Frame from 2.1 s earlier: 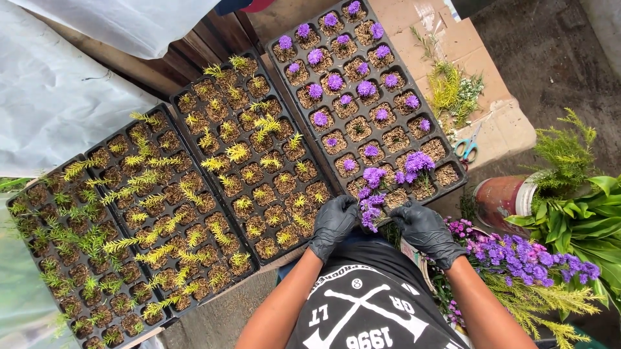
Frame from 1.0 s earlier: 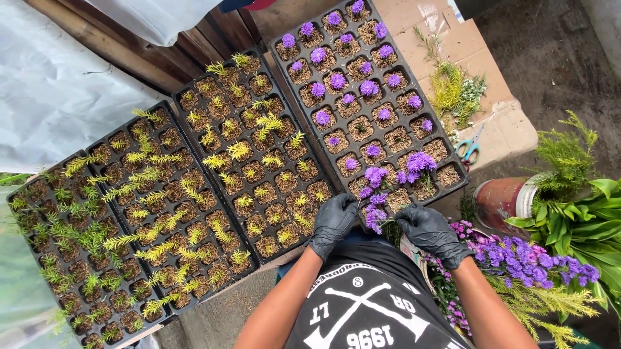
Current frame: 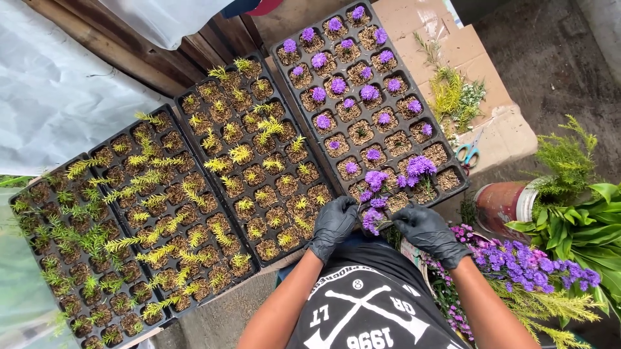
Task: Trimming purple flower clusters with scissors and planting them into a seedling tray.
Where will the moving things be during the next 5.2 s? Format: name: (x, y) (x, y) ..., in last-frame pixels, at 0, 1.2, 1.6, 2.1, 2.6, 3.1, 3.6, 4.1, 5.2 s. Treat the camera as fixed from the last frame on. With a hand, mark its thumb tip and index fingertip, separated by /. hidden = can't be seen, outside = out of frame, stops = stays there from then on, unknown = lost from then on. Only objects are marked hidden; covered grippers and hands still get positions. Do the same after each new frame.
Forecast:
right hand: (396, 226)/(393, 219) (393, 199)/(399, 200) (394, 199)/(396, 201) (389, 201)/(393, 198) (384, 213)/(385, 199) (413, 211)/(413, 168) (453, 200)/(459, 173) (425, 216)/(414, 203) (430, 196)/(432, 195)

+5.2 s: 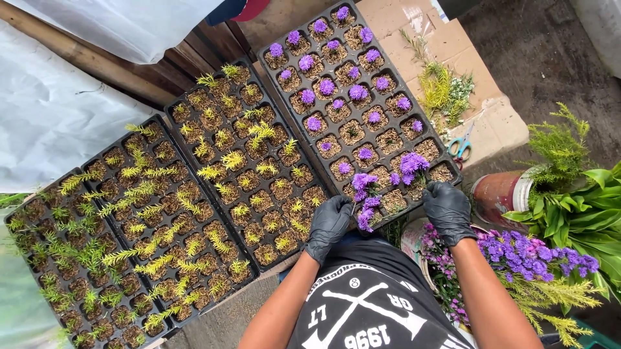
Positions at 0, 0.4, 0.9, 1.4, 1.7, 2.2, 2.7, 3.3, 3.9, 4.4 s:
teal-handled scissors: (461, 144) (461, 144) (461, 144) (461, 144) (461, 144) (462, 141) (465, 145) (490, 147) (394, 209) (406, 224)
large purple flower cluster: (413, 164) (413, 162) (379, 165) (375, 168) (363, 164) (356, 166) (353, 168) (357, 165) (374, 168) (370, 169)
left hand: (350, 204)/(352, 202) (358, 200)/(359, 194) (381, 195)/(383, 187) (378, 190)/(380, 196) (376, 180)/(378, 187) (368, 185)/(370, 183) (363, 187)/(365, 188) (376, 180)/(379, 187) (390, 187)/(388, 193) (383, 186)/(383, 192)
right hand: (424, 193)/(426, 191) (415, 192)/(414, 192) (379, 192)/(380, 195) (371, 201)/(370, 204) (454, 157)/(455, 159) (449, 147)/(451, 151) (463, 156)/(465, 161) (486, 154)/(488, 150) (390, 219)/(395, 204) (403, 227)/(403, 213)

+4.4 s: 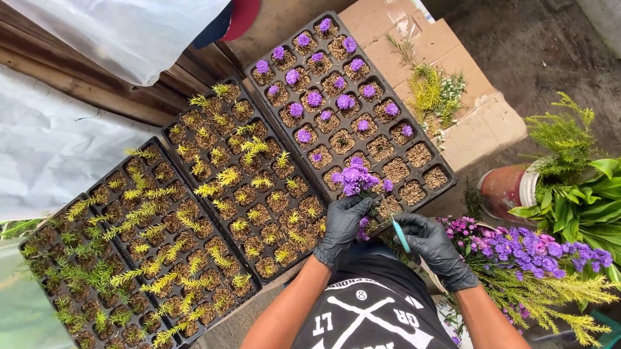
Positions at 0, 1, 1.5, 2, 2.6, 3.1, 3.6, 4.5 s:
teal-handled scissors: (399, 231) (391, 233) (393, 233) (391, 230) (388, 232) (387, 231) (387, 223) (390, 218)
left hand: (373, 195)/(372, 200) (375, 199)/(373, 191) (373, 203)/(371, 194) (374, 201)/(372, 192) (371, 204)/(370, 196) (367, 201)/(368, 195) (367, 199)/(365, 191) (370, 207)/(370, 202)
right hand: (396, 234)/(397, 219) (390, 237)/(389, 227) (394, 237)/(391, 227) (387, 237)/(386, 228) (386, 236)/(384, 226) (387, 238)/(386, 224) (385, 234)/(392, 212) (396, 226)/(391, 208)

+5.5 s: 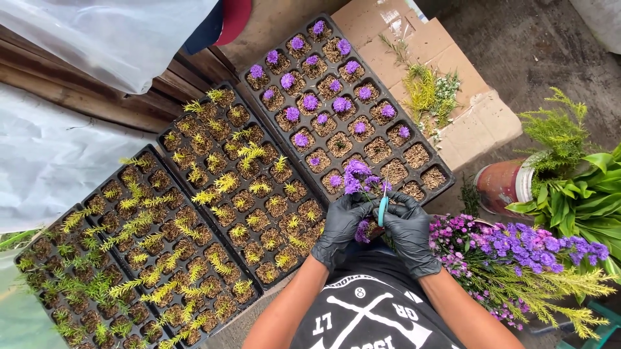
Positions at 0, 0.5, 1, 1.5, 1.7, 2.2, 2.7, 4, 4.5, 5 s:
teal-handled scissors: (383, 206) (391, 206) (392, 209) (392, 209) (400, 206) (413, 202) (405, 219) (394, 225) (402, 222) (456, 235)
large purple flower cluster: (358, 176) (362, 176) (363, 177) (363, 177) (365, 176) (375, 170) (358, 192) (353, 200) (364, 201) (412, 208)
left hand: (374, 203)/(369, 195) (373, 202)/(371, 194) (374, 197)/(374, 195) (367, 198)/(372, 193) (366, 198)/(371, 195) (369, 202)/(362, 191) (365, 196)/(352, 169) (380, 205)/(368, 198) (390, 208)/(378, 200) (432, 214)/(427, 202)
right hand: (375, 212)/(386, 195) (381, 209)/(393, 191) (382, 213)/(394, 191) (384, 210)/(396, 188) (392, 208)/(403, 186) (397, 212)/(409, 188) (400, 215)/(400, 190) (392, 208)/(388, 212) (387, 222)/(397, 207) (427, 232)/(445, 222)

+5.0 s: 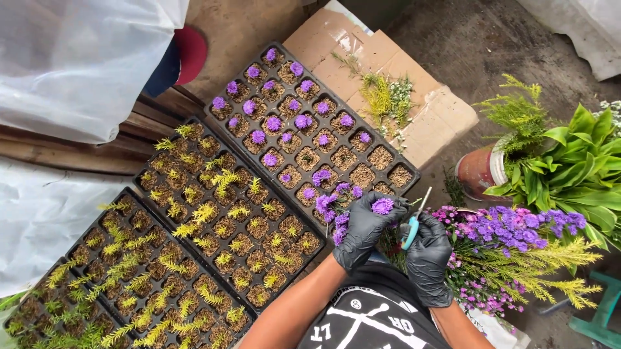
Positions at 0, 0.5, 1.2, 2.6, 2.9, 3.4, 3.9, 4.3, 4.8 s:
teal-handled scissors: (413, 225) (434, 172) (423, 141) stops
large purple flower cluster: (382, 207) (355, 209) (327, 211) (327, 214) (330, 199) (384, 118) (370, 120) stops
left hand: (401, 210)/(395, 199) (377, 210)/(366, 204) (353, 209)/(340, 200) (355, 213)/(343, 208) (348, 220)/(331, 198) (294, 242)/(302, 234) (282, 250)/(299, 243) (284, 253)/(297, 244) (276, 258)/(289, 246)
right hand: (400, 227)/(415, 215) (429, 179)/(434, 167) (420, 139)/(429, 141) (356, 201)/(358, 203) (363, 194)/(365, 194) (405, 128)/(405, 129) (405, 133)/(404, 130) (372, 181)/(370, 175) (361, 196)/(364, 196)

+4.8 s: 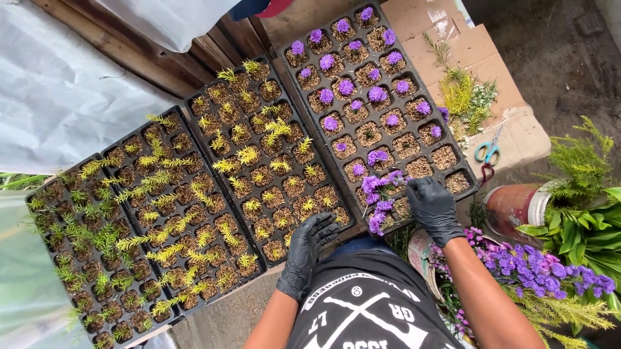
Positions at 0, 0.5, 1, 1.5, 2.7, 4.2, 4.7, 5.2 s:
purple flower sprig: (372, 184) (372, 184) (372, 184) (372, 184) (390, 175) (465, 110) stops
small purple flower cutting: (395, 177) (437, 143) (443, 157) stops
small single purple flower: (408, 180) (408, 180) (408, 180) (408, 182) (435, 164) stops
right hand: (409, 187)/(412, 189) (446, 155)/(450, 153) (448, 175)/(452, 171) (405, 191)/(412, 184) (416, 195)/(416, 191) (456, 142)/(455, 144) (391, 197)/(395, 196) (391, 198)/(396, 196)

